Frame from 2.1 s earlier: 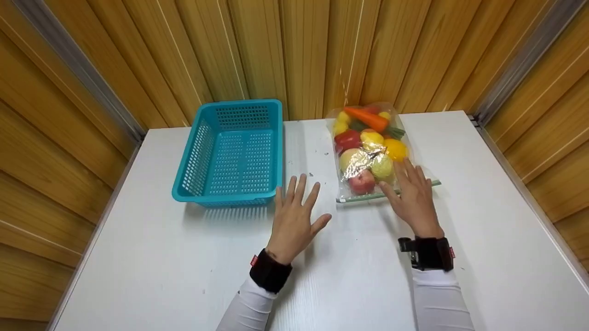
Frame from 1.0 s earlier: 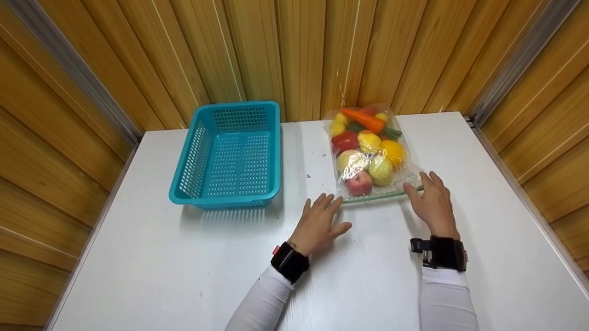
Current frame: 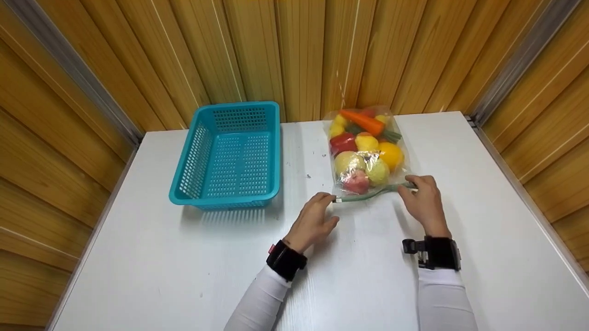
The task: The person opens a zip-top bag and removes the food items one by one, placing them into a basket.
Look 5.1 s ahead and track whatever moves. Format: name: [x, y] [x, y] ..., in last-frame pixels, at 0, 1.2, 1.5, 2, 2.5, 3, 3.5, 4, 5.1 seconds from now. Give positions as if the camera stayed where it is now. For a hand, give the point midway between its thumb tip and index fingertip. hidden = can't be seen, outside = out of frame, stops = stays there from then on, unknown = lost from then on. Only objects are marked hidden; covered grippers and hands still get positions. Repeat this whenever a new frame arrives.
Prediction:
clear zip-top bag of produce: [365, 154] [342, 161] [339, 158] [337, 162] [336, 162] [336, 163] [336, 164] stops
left hand: [342, 210] [306, 192] [303, 188] [309, 188] [314, 193] [315, 193] [321, 195] [319, 198] [321, 201]
right hand: [408, 185] [395, 182] [405, 177] [363, 195] [339, 200] [341, 196] [341, 195] [344, 195] [341, 201]

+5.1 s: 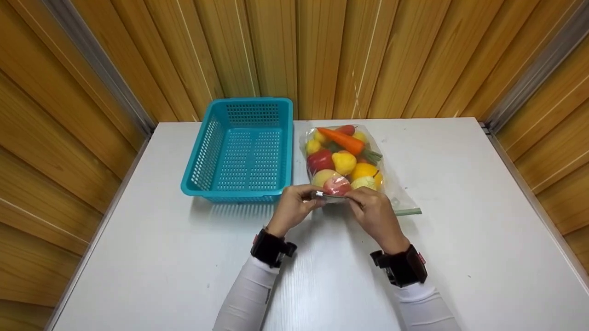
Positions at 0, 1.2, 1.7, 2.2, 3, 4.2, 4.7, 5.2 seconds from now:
left hand: [331, 200] [333, 200] [332, 202] [334, 203] [327, 198] [322, 193] stops
right hand: [351, 201] [334, 202] [328, 203] [331, 202] [335, 200] [342, 199] [344, 200] [348, 200]

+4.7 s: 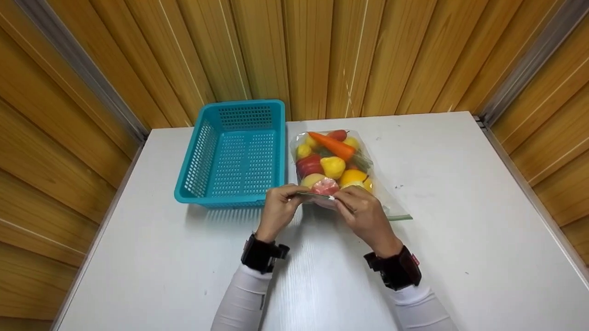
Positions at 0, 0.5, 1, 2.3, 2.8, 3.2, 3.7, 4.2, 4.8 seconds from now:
left hand: [316, 196] [313, 194] [313, 192] [312, 191] [310, 190] stops
right hand: [338, 202] [342, 201] [348, 203] [361, 202] [364, 203] [366, 202] [369, 202] [372, 203] [376, 203]

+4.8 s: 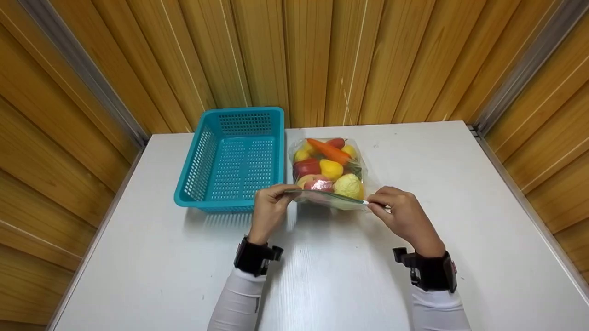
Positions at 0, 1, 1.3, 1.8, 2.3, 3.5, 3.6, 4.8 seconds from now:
right hand: [372, 207] [380, 208] [382, 207] [386, 207] [388, 206] [396, 205] [397, 205] [405, 204]

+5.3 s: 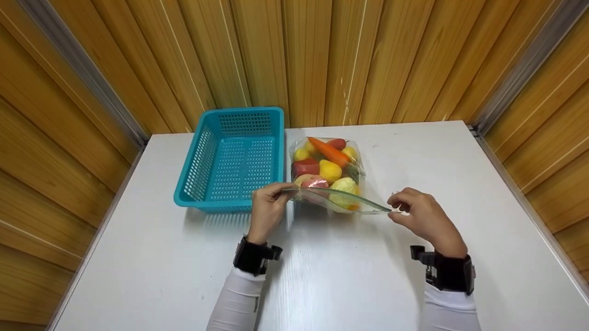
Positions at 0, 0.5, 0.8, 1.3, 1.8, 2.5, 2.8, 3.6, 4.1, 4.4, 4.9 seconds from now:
clear zip-top bag of produce: [329, 175] [327, 175] [327, 174] [333, 182] [336, 187] [335, 181] [337, 182] [344, 176] stops
left hand: [301, 191] [300, 189] [299, 187] [306, 191] [315, 199] [305, 189] [309, 187] [327, 180] [310, 181] [330, 188] [330, 197]
right hand: [393, 214] [381, 217] [383, 204] [368, 197] [367, 218] [372, 204] [368, 208] [364, 195] [370, 199] [370, 202] [370, 206]

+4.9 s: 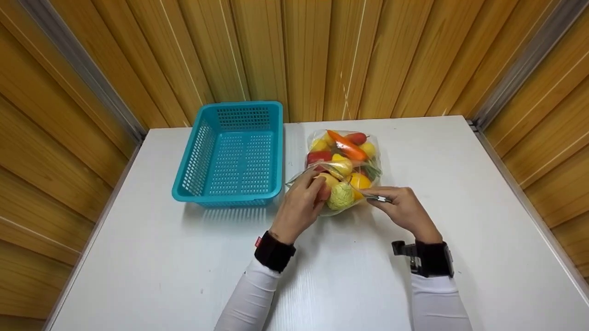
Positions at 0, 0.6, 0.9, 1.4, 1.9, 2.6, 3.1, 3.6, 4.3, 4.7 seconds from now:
pinkish-red apple: [319, 189] [321, 193] [323, 192] [310, 183] [270, 169] [260, 179] [263, 185] stops
left hand: [330, 192] [328, 196] [332, 194] [318, 183] [280, 170] [267, 177] [273, 184] [275, 187] [339, 198] [350, 199]

